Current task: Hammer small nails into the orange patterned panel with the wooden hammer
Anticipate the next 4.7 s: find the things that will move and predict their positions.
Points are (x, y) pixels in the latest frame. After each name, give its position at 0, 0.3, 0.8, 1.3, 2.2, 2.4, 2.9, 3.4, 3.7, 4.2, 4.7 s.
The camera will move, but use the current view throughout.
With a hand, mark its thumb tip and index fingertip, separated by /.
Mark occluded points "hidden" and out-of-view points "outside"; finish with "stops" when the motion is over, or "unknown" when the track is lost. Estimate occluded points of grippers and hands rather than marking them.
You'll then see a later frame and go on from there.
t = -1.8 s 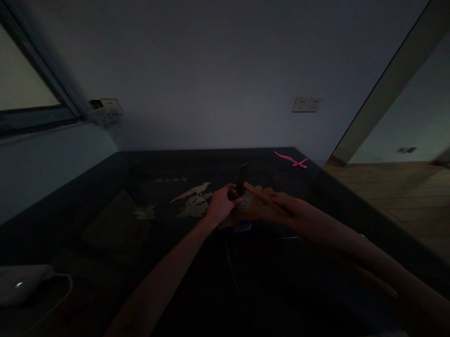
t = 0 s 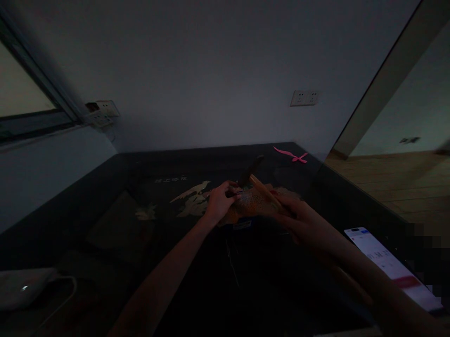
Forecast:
wooden-handled hammer: (285, 212) (286, 208) (279, 210) (280, 212) (298, 219) (297, 222) (292, 226) (295, 224) (294, 220) (289, 218) (286, 219)
small metal nail: (229, 247) (229, 247) (229, 247) (229, 247) (229, 247) (228, 246) (225, 242) (236, 249) (240, 188) (245, 192) (244, 195)
left hand: (239, 197)/(238, 188) (236, 199)/(236, 187) (234, 199)/(234, 196) (234, 198)/(234, 197) (236, 201)/(235, 196) (241, 249)/(242, 248) (223, 242)/(222, 244) (225, 249)/(232, 247) (237, 188)/(237, 187) (244, 194)/(244, 193) (242, 195)/(243, 194)
right hand: (272, 216)/(262, 206) (271, 213)/(262, 205) (268, 214)/(259, 208) (271, 217)/(260, 210) (287, 223)/(282, 210) (286, 223)/(281, 211) (282, 228)/(275, 212) (283, 226)/(277, 211) (283, 222)/(278, 210) (281, 224)/(277, 212) (277, 221)/(273, 208)

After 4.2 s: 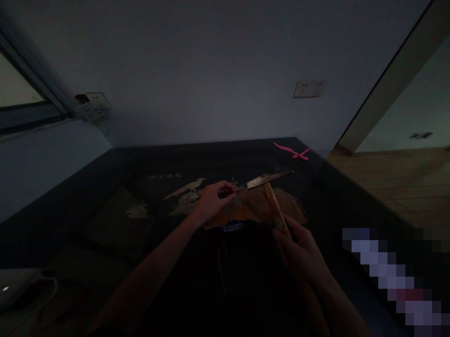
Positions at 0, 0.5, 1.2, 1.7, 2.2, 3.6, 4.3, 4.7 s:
wooden-handled hammer: (282, 223) (278, 224) (282, 215) (273, 213) (278, 217) (276, 220) (279, 220) (281, 218)
right hand: (272, 230)/(270, 215) (268, 226)/(266, 210) (269, 225)/(261, 202) (264, 219)/(250, 207) (269, 223)/(257, 215) (271, 229)/(258, 218) (272, 228)/(259, 218) (272, 226)/(264, 210)

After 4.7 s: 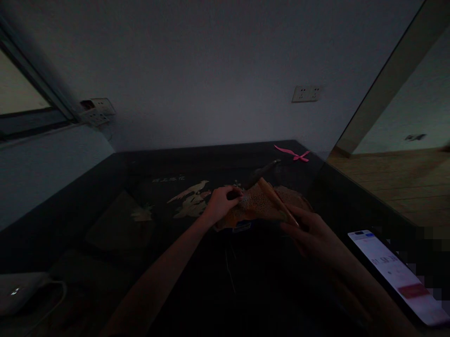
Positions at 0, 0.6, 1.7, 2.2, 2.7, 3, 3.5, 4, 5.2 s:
small metal nail: (233, 251) (233, 251) (236, 246) (253, 253) (246, 188) (246, 193) (246, 195) (243, 198) hidden
left hand: (241, 198)/(243, 196) (237, 192)/(240, 183) (235, 247)/(234, 248) (248, 263)/(251, 262) (247, 188)/(246, 184) (247, 192)/(247, 191) (246, 196)/(247, 194) (243, 199)/(243, 199) (242, 201)/(245, 199)

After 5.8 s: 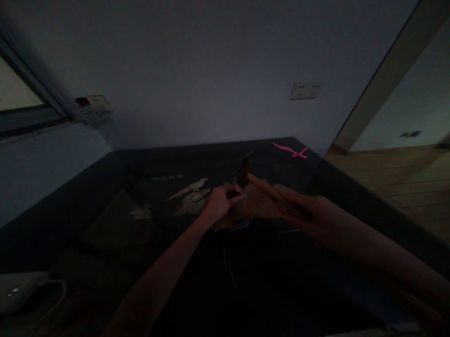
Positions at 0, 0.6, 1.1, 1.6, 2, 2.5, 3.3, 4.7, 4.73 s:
wooden-handled hammer: (292, 207) (289, 213) (291, 209) (289, 212) (292, 220) (300, 224) (296, 225) (291, 223) (292, 223)
small metal nail: (224, 256) (224, 256) (224, 256) (224, 256) (224, 256) (224, 256) (220, 258) (243, 190) (244, 190)
left hand: (242, 198)/(244, 198) (241, 197)/(244, 195) (241, 197)/(243, 197) (241, 197)/(244, 195) (242, 197)/(244, 195) (241, 197)/(246, 190) (214, 260)/(219, 262) (243, 193)/(244, 190) (243, 193)/(244, 190)
right hand: (283, 216)/(264, 206) (281, 218)/(264, 210) (283, 217)/(265, 200) (283, 221)/(268, 211) (284, 228)/(275, 212) (290, 230)/(283, 218) (286, 235)/(278, 219) (284, 230)/(278, 217) (284, 230)/(278, 217)

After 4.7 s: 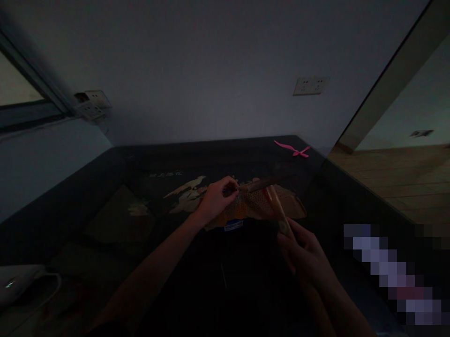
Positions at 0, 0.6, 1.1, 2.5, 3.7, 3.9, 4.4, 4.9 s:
wooden-handled hammer: (285, 226) (289, 217) (285, 216) (282, 218) (277, 220) (279, 218) (294, 225) (288, 226)
left hand: (236, 193)/(238, 190) (237, 195)/(237, 193) (238, 196)/(238, 194) (237, 196)/(239, 189) (237, 198)/(238, 190) (237, 197)/(238, 190) (230, 194)/(230, 179) (222, 287)/(226, 283)
right hand: (276, 233)/(272, 218) (279, 226)/(271, 204) (275, 225)/(262, 212) (275, 228)/(263, 217) (272, 228)/(261, 220) (272, 229)/(262, 219) (281, 230)/(275, 210) (279, 233)/(270, 215)

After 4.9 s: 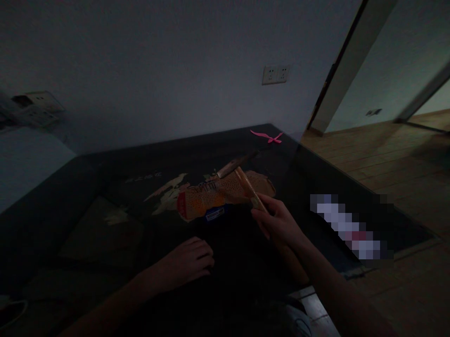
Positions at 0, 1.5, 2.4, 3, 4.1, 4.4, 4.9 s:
wooden-handled hammer: (259, 204) (257, 202) (257, 200) (253, 189) (253, 196) (254, 193) (251, 196)
small metal nail: (212, 263) (216, 179) (217, 183) (216, 185) hidden hidden hidden
left hand: (208, 271)/(212, 267) (215, 181)/(215, 179) (216, 184)/(216, 182) stops
right hand: (250, 212)/(244, 198) (248, 209)/(245, 197) (249, 205)/(244, 192) (245, 199)/(230, 186) (251, 204)/(238, 197) stops

